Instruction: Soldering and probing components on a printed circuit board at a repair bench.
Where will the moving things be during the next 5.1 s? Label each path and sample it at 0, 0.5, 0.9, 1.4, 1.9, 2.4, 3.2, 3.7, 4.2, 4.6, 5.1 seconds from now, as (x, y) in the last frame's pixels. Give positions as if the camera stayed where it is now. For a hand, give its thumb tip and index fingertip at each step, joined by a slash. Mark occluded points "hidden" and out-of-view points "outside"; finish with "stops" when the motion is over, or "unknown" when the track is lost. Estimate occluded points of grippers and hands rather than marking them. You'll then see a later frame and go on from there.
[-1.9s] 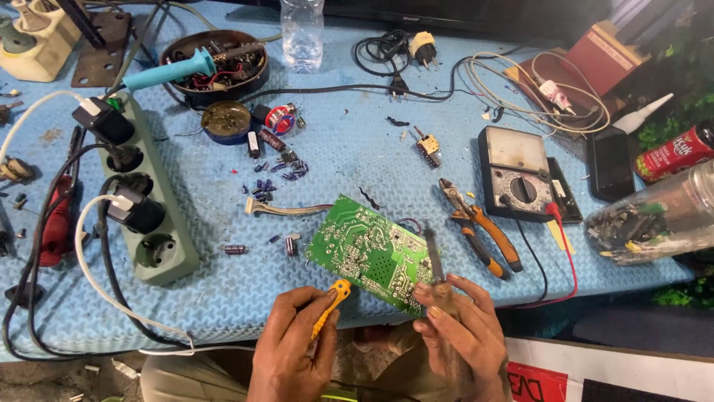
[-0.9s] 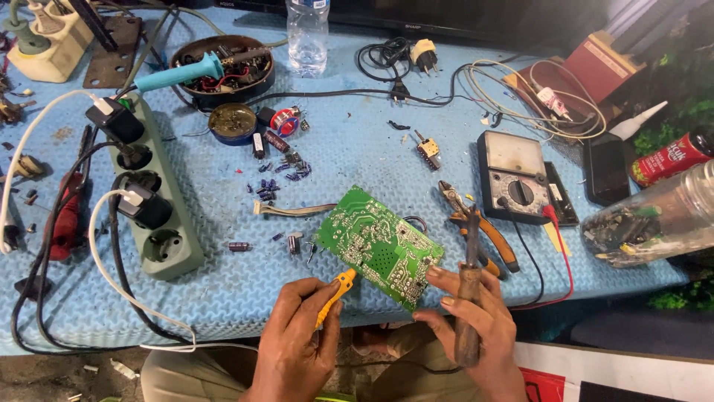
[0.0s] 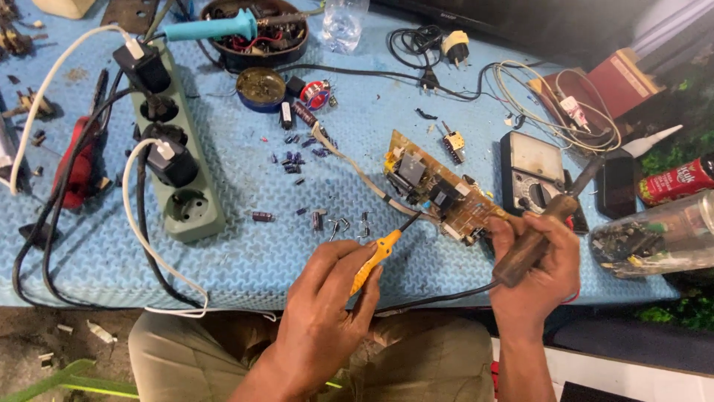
green and tan circuit board: (442, 190) (442, 185) (444, 181) (443, 183) (441, 187) (438, 189) (410, 219) (405, 229) (396, 243) (369, 251) (356, 259)
yellow-handled screwdriver: (380, 251) (390, 237) (397, 230) (396, 229) (399, 235) (397, 237) (371, 272) (371, 284) (359, 290) (347, 297) (337, 307)
wooden-handled soldering iron: (550, 220) (553, 212) (552, 206) (551, 210) (549, 213) (545, 216) (512, 267) (503, 288) (496, 281) (511, 274) (486, 289)
left hand: (376, 272)/(374, 248) (389, 260)/(384, 232) (398, 258)/(393, 232) (398, 255)/(396, 236) (395, 265)/(398, 248) (396, 269)/(401, 254) (362, 296)/(364, 264) (364, 302)/(369, 259) (355, 309)/(358, 269) (353, 314)/(346, 260) (348, 312)/(336, 295)
right hand: (501, 222)/(531, 220) (511, 214)/(540, 208) (508, 199)/(539, 203) (508, 205)/(537, 208) (505, 208)/(537, 213) (501, 219)/(533, 221) (451, 272)/(487, 279) (451, 302)/(471, 301) (445, 309)/(475, 300) (523, 333)/(529, 278) (505, 300)/(487, 279)

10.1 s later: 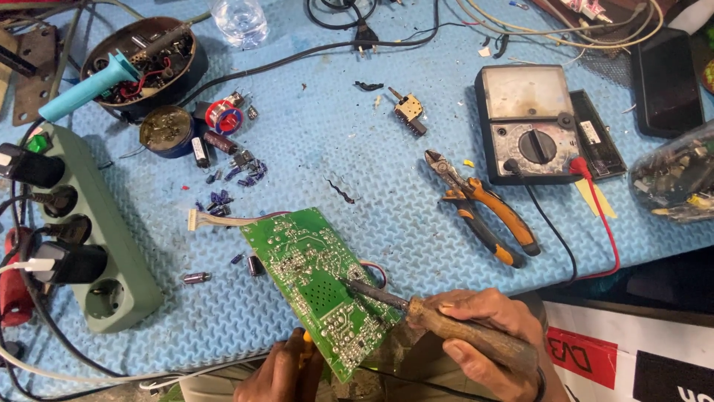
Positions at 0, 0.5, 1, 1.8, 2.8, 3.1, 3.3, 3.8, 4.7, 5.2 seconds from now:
green and tan circuit board: (320, 288) (322, 283) (303, 297) (349, 203) (352, 204) (348, 205) (343, 204) (342, 212) (337, 236) (362, 238)
yellow-handled screwdriver: (306, 341) (303, 333) (301, 329) (298, 323) (316, 286) (316, 283) (315, 283) (330, 287) (344, 282) (344, 288)
wooden-handled soldering iron: (426, 314) (427, 311) (433, 307) (435, 254) (432, 263) (426, 263) (421, 264) (406, 296) (451, 255) (467, 265)
left hand: (324, 348)/(301, 332) (321, 350)/(290, 333) (318, 373)/(292, 311) (311, 345)/(289, 328) (327, 306)/(306, 304) (330, 304)/(304, 302) (327, 302)/(309, 294) (340, 310)/(330, 294) (356, 309)/(339, 297) (354, 316)/(336, 300)
right hand: (456, 350)/(448, 309) (454, 344)/(448, 306) (459, 349)/(454, 311) (408, 263)/(436, 254) (401, 268)/(438, 253) (398, 274)/(433, 257) (393, 279)/(427, 258) (375, 297)/(412, 286) (408, 264)/(442, 250) (430, 264)/(461, 246)

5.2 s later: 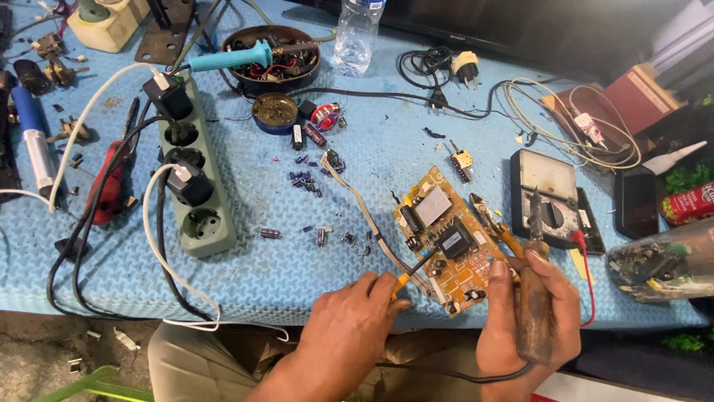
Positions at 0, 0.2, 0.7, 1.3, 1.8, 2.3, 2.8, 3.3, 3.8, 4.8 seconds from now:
green and tan circuit board: (450, 239) (455, 251) (452, 259) (443, 257) stops
yellow-handled screwdriver: (400, 283) (412, 287) (402, 286) (407, 287) (414, 287) stops
wooden-handled soldering iron: (534, 274) (536, 285) (521, 292) (502, 290) stops
left hand: (405, 307)/(390, 291) (409, 312)/(394, 295) (401, 314)/(389, 282) (409, 312)/(395, 282) (414, 311)/(401, 280) (407, 313)/(399, 279) (409, 320)/(403, 282) (410, 322)/(404, 285) (414, 314)/(407, 279) (405, 311)/(406, 294)
right hand: (503, 269)/(532, 259) (505, 282)/(530, 270) (490, 295)/(515, 283) (473, 297)/(497, 285) (477, 299)/(495, 285) (478, 300)/(493, 284) (481, 300)/(493, 287) stops

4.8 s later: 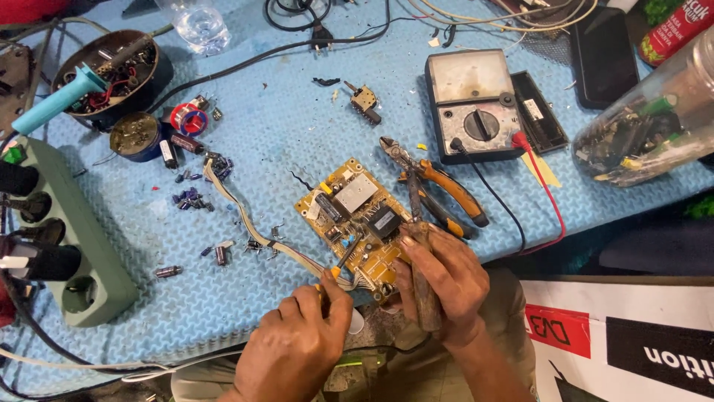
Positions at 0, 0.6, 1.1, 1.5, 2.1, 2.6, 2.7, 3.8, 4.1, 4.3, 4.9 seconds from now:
wooden-handled soldering iron: (419, 246) (419, 245) (421, 245) (434, 294) (426, 282) (418, 280) (416, 280) (407, 276) (405, 276) (407, 275) (413, 276)
left hand: (331, 299)/(327, 281) (335, 305)/(325, 272) (334, 305)/(325, 276) (340, 306)/(329, 268) (341, 298)/(327, 273) (341, 300)/(331, 267) (341, 301)/(332, 267) (314, 314)/(329, 274) (314, 316)/(328, 274) (324, 307)/(329, 275) (337, 293)/(326, 282)
right hand: (401, 264)/(406, 245) (401, 262)/(406, 244) (402, 262)/(406, 245) (436, 328)/(441, 292) (436, 298)/(437, 274) (417, 295)/(423, 272) (416, 294)/(422, 273) (409, 302)/(407, 276) (410, 300)/(402, 277) (410, 298)/(408, 277) (419, 299)/(413, 276)

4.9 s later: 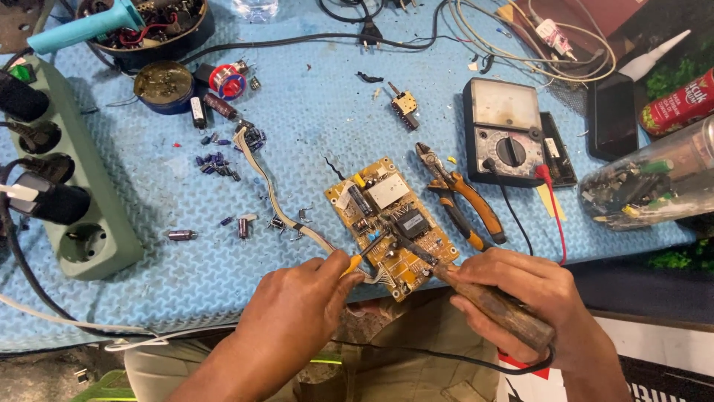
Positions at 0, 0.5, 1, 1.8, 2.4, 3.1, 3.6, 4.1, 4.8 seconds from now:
yellow-handled screwdriver: (353, 264) (354, 261) (356, 260) (356, 258) (343, 252) (333, 224) (336, 219) (332, 215) (326, 212)
wooden-handled soldering iron: (456, 279) (467, 283) (472, 284) (474, 289) (478, 291) (478, 286) (474, 282) (466, 275) (452, 266)
left hand: (358, 285)/(345, 273) (354, 273)/(347, 283) (353, 264)/(348, 281) (356, 269)/(349, 282) (341, 284)/(331, 260) (302, 230)/(332, 226) (303, 226)/(328, 226) (321, 231)/(325, 231) (310, 231)/(322, 237)
right hand: (460, 302)/(457, 279) (465, 305)/(461, 284) (472, 306)/(465, 287) (474, 314)/(466, 289) (481, 317)/(497, 289) (489, 321)/(499, 286) (482, 316)/(491, 283) (475, 302)/(478, 283) (473, 295)/(458, 277)

